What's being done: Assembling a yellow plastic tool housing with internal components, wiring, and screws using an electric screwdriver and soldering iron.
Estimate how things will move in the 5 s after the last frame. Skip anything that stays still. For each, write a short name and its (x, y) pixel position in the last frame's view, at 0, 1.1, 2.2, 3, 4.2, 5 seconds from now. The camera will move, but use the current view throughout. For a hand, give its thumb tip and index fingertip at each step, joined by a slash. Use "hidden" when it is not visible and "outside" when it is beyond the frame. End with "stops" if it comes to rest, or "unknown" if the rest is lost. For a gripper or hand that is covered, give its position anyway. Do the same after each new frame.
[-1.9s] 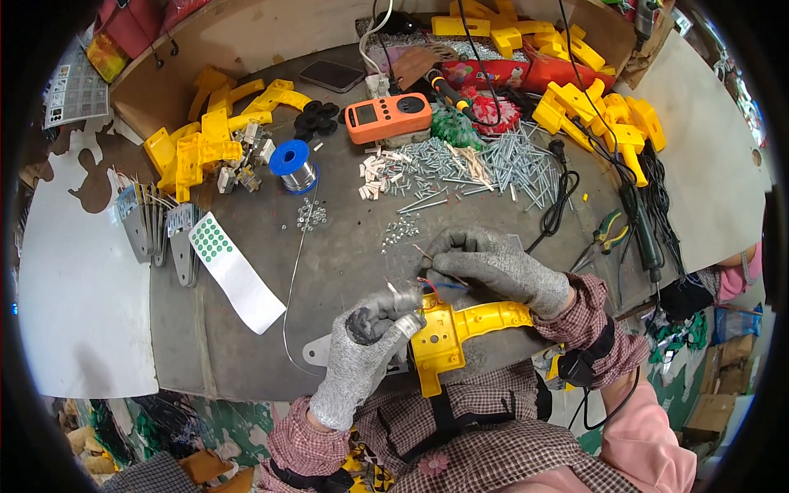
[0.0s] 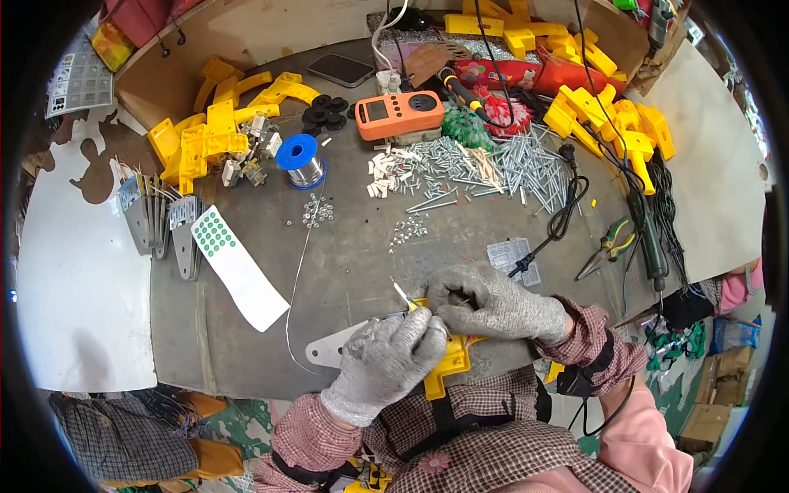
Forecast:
black power cord with plug: (555, 229) (564, 230) (568, 226) (579, 221) (568, 218) (566, 222)
left hand: (415, 324)/(430, 326) (426, 326)/(415, 261) (429, 318)/(411, 266) (415, 311)/(403, 261) (427, 279)/(414, 266) (413, 288)/(409, 237)
right hand: (444, 319)/(437, 306) (444, 321)/(432, 288) (452, 320)/(437, 296) (435, 316)/(427, 284) (445, 270)/(438, 264) (431, 292)/(423, 276)

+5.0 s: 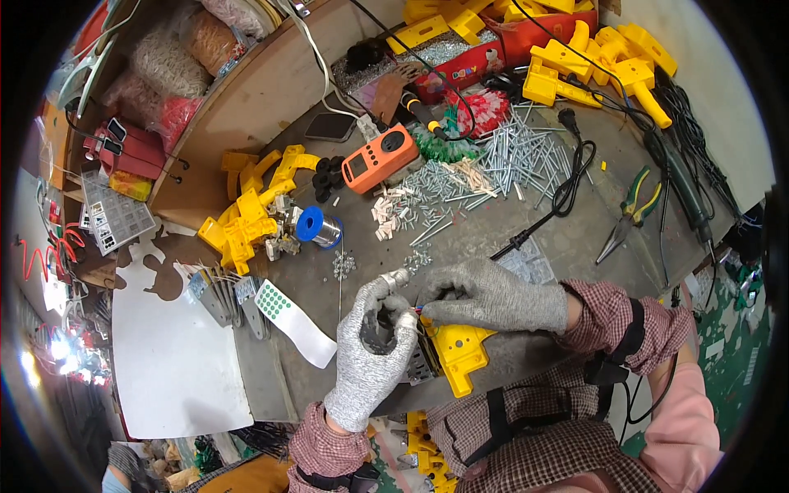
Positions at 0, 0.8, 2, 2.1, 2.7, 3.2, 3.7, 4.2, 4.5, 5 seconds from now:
small white wire sleeve: hidden hidden hidden hidden hidden hidden (409, 308) (435, 303) (432, 300) (442, 284)
left hand: (413, 318)/(398, 277) (419, 311)/(410, 311) (421, 309)/(405, 318) (417, 307)/(416, 330) (379, 253)/(372, 242) (376, 256)/(372, 255) (407, 316)/(401, 303) (436, 311)/(428, 303) (415, 288)/(407, 294) (404, 312)/(399, 315)
right hand: (430, 318)/(431, 301) (431, 310)/(424, 295) (438, 318)/(433, 302) (437, 317)/(434, 302) (442, 314)/(443, 302) (435, 300)/(438, 295) (436, 314)/(438, 304) (445, 312)/(428, 284) (438, 314)/(441, 297) (445, 296)/(450, 281)

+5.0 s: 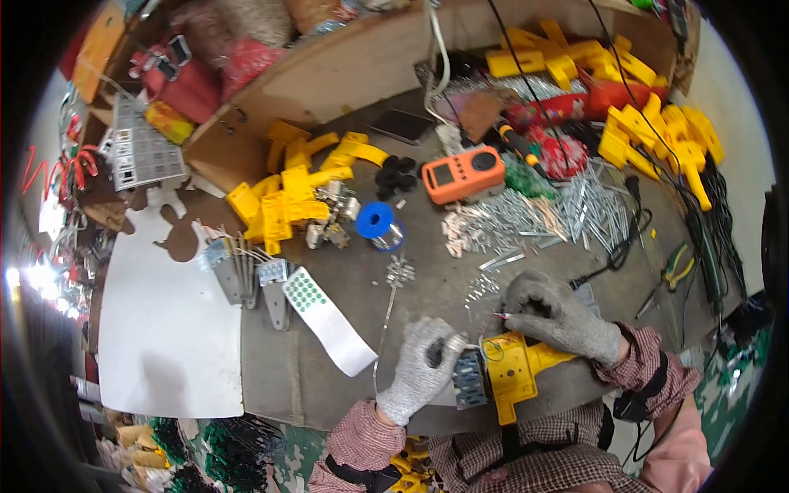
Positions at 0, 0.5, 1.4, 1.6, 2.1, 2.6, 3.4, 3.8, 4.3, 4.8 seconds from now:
white and metal thermostat switch: hidden hidden (553, 396) (546, 410) (579, 415) (603, 418) hidden hidden (523, 451) (509, 394)
left hand: (455, 336)/(447, 337) (345, 258)/(334, 238) (529, 410)/(528, 377) (518, 418)/(517, 401) (470, 456)/(489, 444) (488, 427)/(479, 352) (498, 442)/(508, 360) (499, 423)/(505, 360) (506, 415)/(513, 358) (518, 424)/(512, 358)
right hand: (510, 328)/(515, 314) (518, 321)/(520, 293) (531, 360)/(510, 361) (518, 442)/(522, 375) (577, 431)/(571, 418) (599, 377)/(584, 369) (517, 405)/(514, 383) (488, 430)/(500, 406) (519, 454)/(515, 428) (514, 408)/(510, 370)

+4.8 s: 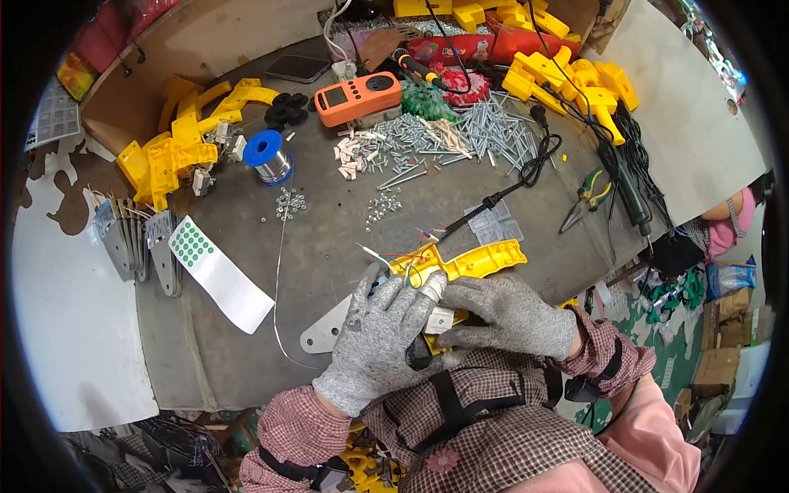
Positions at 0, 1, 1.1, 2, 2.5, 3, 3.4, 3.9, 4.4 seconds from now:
white and metal thermostat switch: (439, 320) (443, 306) stops
black and yellow soldering iron: (419, 70) (419, 70) (419, 70) (557, 106) (532, 245) (530, 246) (530, 245) (528, 252) (480, 245)
silver solder wire strand: (276, 293) (276, 293) (282, 282) (335, 270) (374, 261) (374, 243) (371, 237) (369, 232) (360, 240)
left hand: (459, 356)/(435, 277) (401, 352)/(389, 295) (312, 372)/(315, 338) (378, 328)/(366, 312) (388, 304)/(386, 273) (394, 303)/(378, 258) (390, 295)/(375, 257) (370, 293)/(358, 256) (345, 273)/(337, 233)
right hand: (450, 337)/(434, 295) (462, 333)/(434, 310) (466, 327)/(439, 302) (529, 107)/(534, 93) (572, 241)/(558, 222) (572, 245)/(558, 225) (569, 246)/(558, 224) (572, 252)/(565, 230) (506, 259)/(515, 213)

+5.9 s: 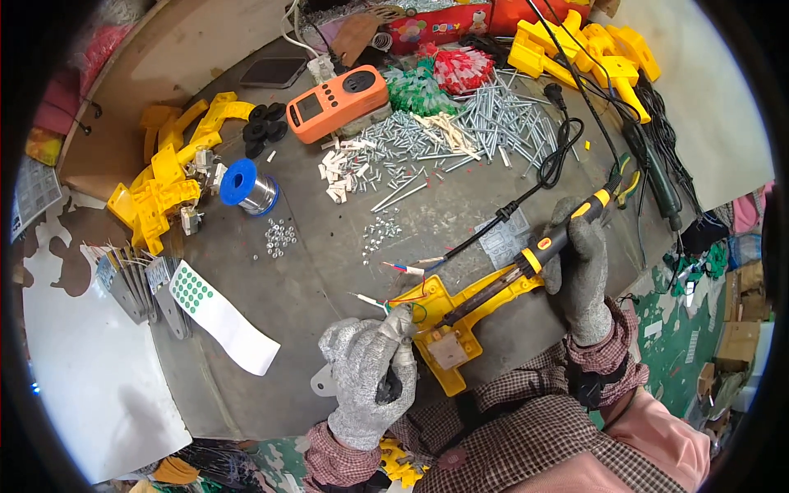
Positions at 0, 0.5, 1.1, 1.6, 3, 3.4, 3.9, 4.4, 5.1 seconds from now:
black and yellow soldering iron: (542, 246) (539, 244) (532, 248) (528, 252) (527, 259) (525, 256) (543, 248) (548, 252) (550, 253)
left hand: (398, 347)/(401, 315) (398, 345)/(404, 312) (364, 350)/(354, 336) (401, 379)/(415, 369) (397, 336)/(429, 295) (395, 339)/(431, 294) (397, 336)/(429, 291) (403, 338)/(431, 295) (396, 347)/(437, 293)
right hand: (579, 212)/(553, 217) (575, 210)/(551, 214) (570, 213)/(546, 222) (564, 217)/(542, 223) (561, 234)/(541, 224) (558, 234)/(538, 223) (580, 221)/(560, 218) (588, 218)/(564, 225) (590, 223)/(563, 222)

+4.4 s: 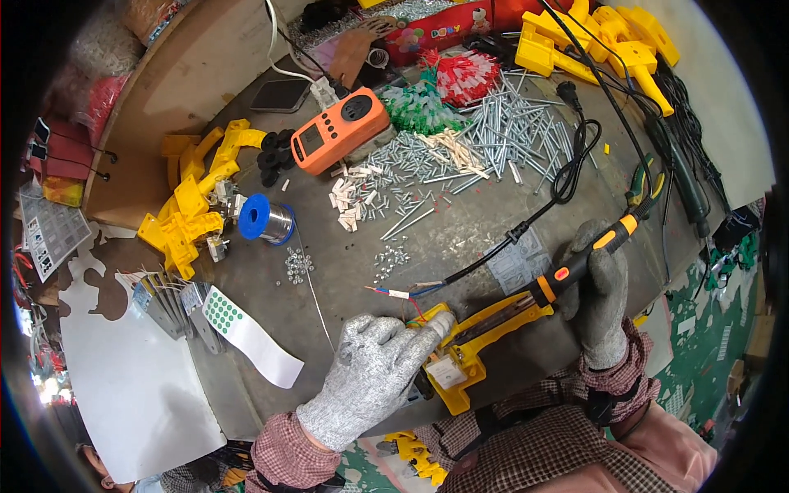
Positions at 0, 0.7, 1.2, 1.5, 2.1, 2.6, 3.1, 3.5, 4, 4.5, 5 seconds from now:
left hand: (415, 359)/(440, 320) (408, 366)/(445, 318) (414, 362)/(440, 324) (411, 363)/(445, 318) (420, 359)/(443, 319) (421, 360)/(445, 317) (422, 358)/(445, 316) (417, 354)/(441, 316) (417, 304)/(403, 281) (414, 361)/(443, 346) (417, 357)/(441, 330)
right hand: (600, 243)/(578, 246) (602, 249)/(576, 243) (600, 243)/(578, 243) (602, 248)/(576, 241) (599, 248)/(577, 241) (605, 265)/(574, 252) (597, 268)/(571, 253) (599, 268)/(571, 251) (594, 264)/(571, 250) (600, 254)/(573, 249) (597, 249)/(569, 249)

